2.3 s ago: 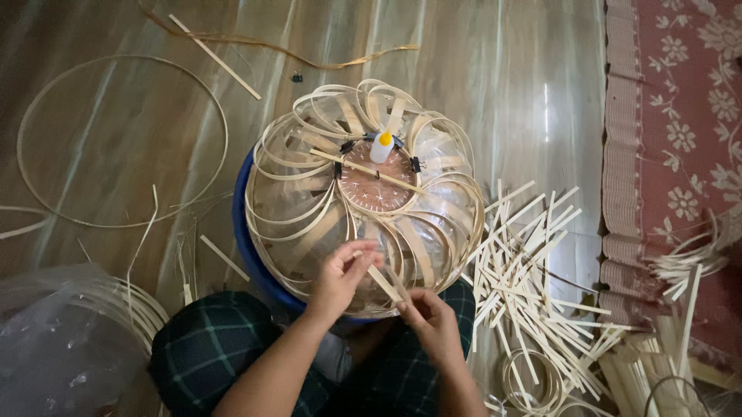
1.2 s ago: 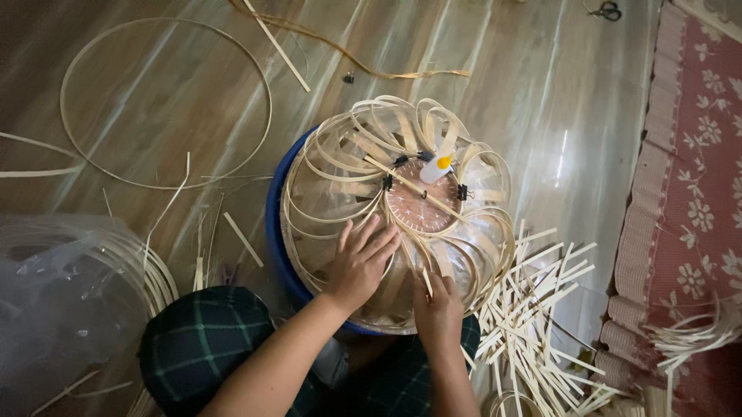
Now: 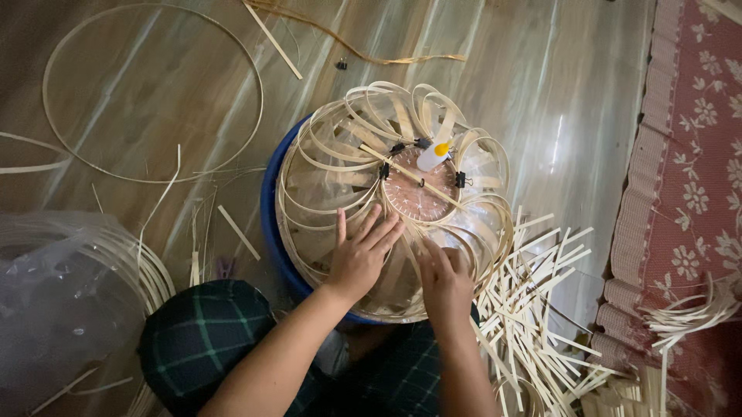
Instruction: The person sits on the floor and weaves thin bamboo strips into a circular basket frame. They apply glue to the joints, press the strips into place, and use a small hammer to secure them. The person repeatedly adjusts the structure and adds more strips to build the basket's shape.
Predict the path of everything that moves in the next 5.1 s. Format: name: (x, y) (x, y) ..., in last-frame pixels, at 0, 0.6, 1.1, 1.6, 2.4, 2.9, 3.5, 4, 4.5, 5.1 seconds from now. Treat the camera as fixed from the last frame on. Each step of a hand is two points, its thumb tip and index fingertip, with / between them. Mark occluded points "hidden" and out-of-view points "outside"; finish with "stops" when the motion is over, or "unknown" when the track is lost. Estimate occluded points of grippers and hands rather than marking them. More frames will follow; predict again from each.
pair of thin bamboo strips: (414, 257) (409, 250) (406, 244) (421, 269) (446, 310) (438, 307) (434, 300) (424, 295) stops
single thin bamboo strip: hidden hidden hidden hidden hidden (498, 281) (445, 264) (426, 256) stops
right hand: (424, 257)/(428, 244) (419, 243)/(418, 236) (414, 238)/(415, 231) (413, 238)/(414, 230) (475, 309)/(474, 304) (498, 305)/(506, 305) (476, 316)/(478, 307) (444, 285)/(447, 277) stops

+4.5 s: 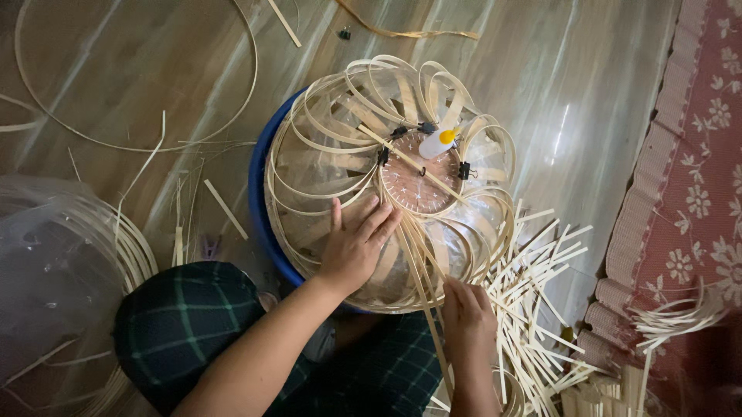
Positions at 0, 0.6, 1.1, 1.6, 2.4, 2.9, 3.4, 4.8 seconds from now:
glue bottle with yellow cap: (438, 142) (438, 142) (438, 142) (441, 152) (436, 244) (430, 233) (427, 228) (435, 237)
pair of thin bamboo strips: (425, 299) (424, 297) (425, 295) (423, 284) stops
single thin bamboo strip: (429, 255) (430, 253) (431, 253) (432, 273) hidden hidden hidden hidden
left hand: (384, 238)/(400, 211) (386, 237)/(398, 209) (386, 237)/(400, 208) (389, 240)/(404, 214) (399, 245)/(402, 213) (396, 245)/(404, 215) (389, 244)/(404, 212) (400, 243)/(405, 210)
right hand: (449, 288)/(452, 279) (445, 286)/(448, 277) (444, 285)/(447, 276) (435, 167)/(464, 147) (429, 255)/(446, 229) (416, 234)/(438, 220) (414, 226)/(436, 215) (424, 236)/(445, 225)

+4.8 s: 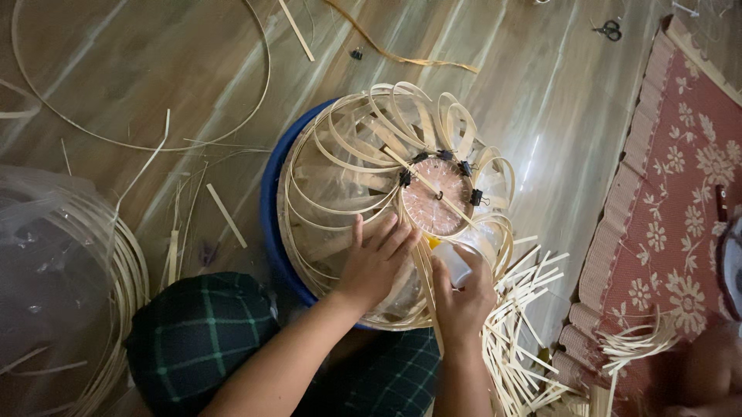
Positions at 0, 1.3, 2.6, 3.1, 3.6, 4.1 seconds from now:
glue bottle with yellow cap: (449, 259) (458, 186) stops
black binder clip: (477, 197) hidden (419, 224) (408, 221) stops
pair of thin bamboo strips: (431, 303) (413, 289) (417, 305) stops
right hand: (437, 257)/(459, 248) (446, 185)/(474, 176) (430, 223)/(434, 218) (420, 219)/(424, 215) (418, 221)/(427, 212) (420, 223)/(425, 218)

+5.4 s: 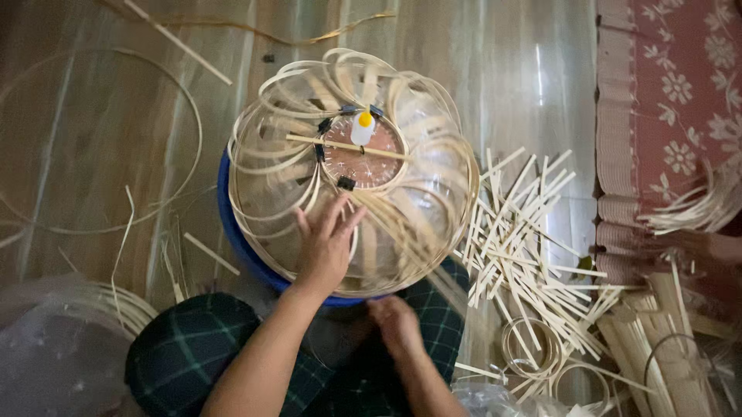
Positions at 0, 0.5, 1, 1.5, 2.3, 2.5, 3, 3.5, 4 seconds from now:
round bamboo basket frame: (354, 174) (370, 157) (370, 157) (359, 151) (359, 147) (361, 151) (366, 153) stops
wooden-handled tool: hidden hidden hidden hidden hidden hidden (490, 369) (457, 341) (420, 316)
blue plastic tub: (249, 261) (249, 261) (249, 261) (269, 267) hidden hidden hidden hidden hidden
left hand: (350, 231)/(363, 206) (359, 273)/(374, 252) (297, 262)/(272, 245) (293, 269)/(274, 250) (323, 278)/(301, 256) (323, 280)/(302, 258) (324, 277)/(301, 260) (326, 275)/(300, 260) (329, 272)/(302, 258)
right hand: (386, 300)/(382, 303) (465, 283)/(467, 270) (472, 301)/(470, 300) (458, 224)/(456, 224) (443, 319)/(441, 320) (436, 340)/(434, 339) (483, 370)/(486, 365) (391, 316)/(395, 311) (368, 292)/(373, 286)

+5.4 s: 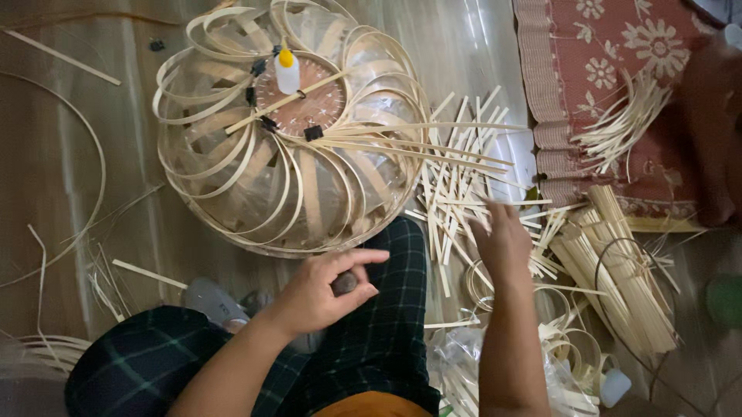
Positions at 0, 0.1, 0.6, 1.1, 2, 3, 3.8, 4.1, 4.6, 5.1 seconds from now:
pair of thin bamboo strips: (417, 155) (417, 155) (403, 171) (407, 171) (424, 165) (428, 158) (436, 175) (443, 169) (420, 180) (427, 159)
single thin bamboo strip: (427, 125) (427, 125) (427, 125) (427, 125) (427, 125) (429, 140) (432, 143) (440, 141) stops
left hand: (371, 290)/(382, 254) (370, 288)/(382, 261) (363, 287)/(373, 264) (362, 286)/(371, 264) (334, 229)/(341, 198) (354, 203)/(340, 156) (358, 201)/(345, 156) (362, 201)/(344, 157) (363, 201)/(344, 160) (364, 201)/(343, 164)
right hand: (469, 222)/(485, 200) (465, 193)/(479, 173) (459, 216)/(454, 213) (468, 219)/(463, 212) (351, 160)/(355, 130) (368, 159)/(368, 148) (386, 172)/(387, 164) (386, 174)/(385, 166) (462, 243)/(457, 223) (574, 379)/(580, 383)

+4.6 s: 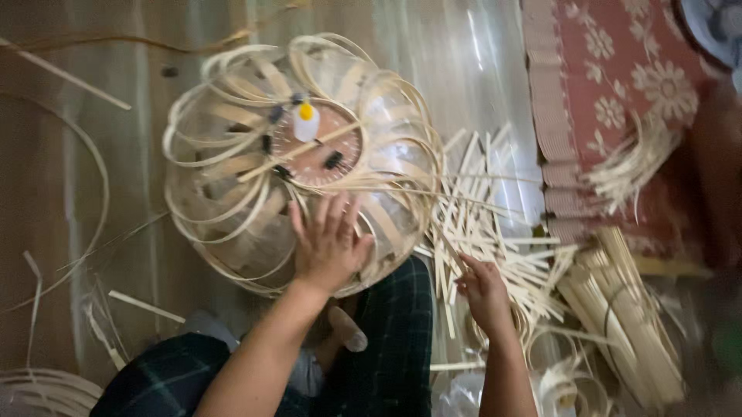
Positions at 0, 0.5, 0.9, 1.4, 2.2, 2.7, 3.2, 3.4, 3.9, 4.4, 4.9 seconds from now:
glue bottle with yellow cap: (306, 122) (306, 122) (306, 122) (306, 122) (306, 122) (306, 122) (306, 122) (306, 122) (306, 122) (306, 128) (393, 175)
pair of thin bamboo strips: (429, 214) (439, 194) (440, 187) (438, 191) (416, 224) (407, 217) (405, 214) (394, 214) (384, 209) (438, 216) (448, 205)
single thin bamboo strip: (446, 176) (458, 174) (464, 168) (451, 170) (436, 176) (434, 176) (433, 177) (434, 177) (435, 178) (448, 179) (455, 174)
right hand: (466, 274)/(462, 254) (572, 410)/(577, 414) (479, 295)/(474, 288) (461, 286)/(467, 274) (472, 252)/(473, 245) (461, 237)/(460, 231) (452, 236)/(450, 231) (427, 233)/(424, 225) (403, 217)/(400, 210) (306, 155)/(315, 115) (379, 187)/(385, 167)

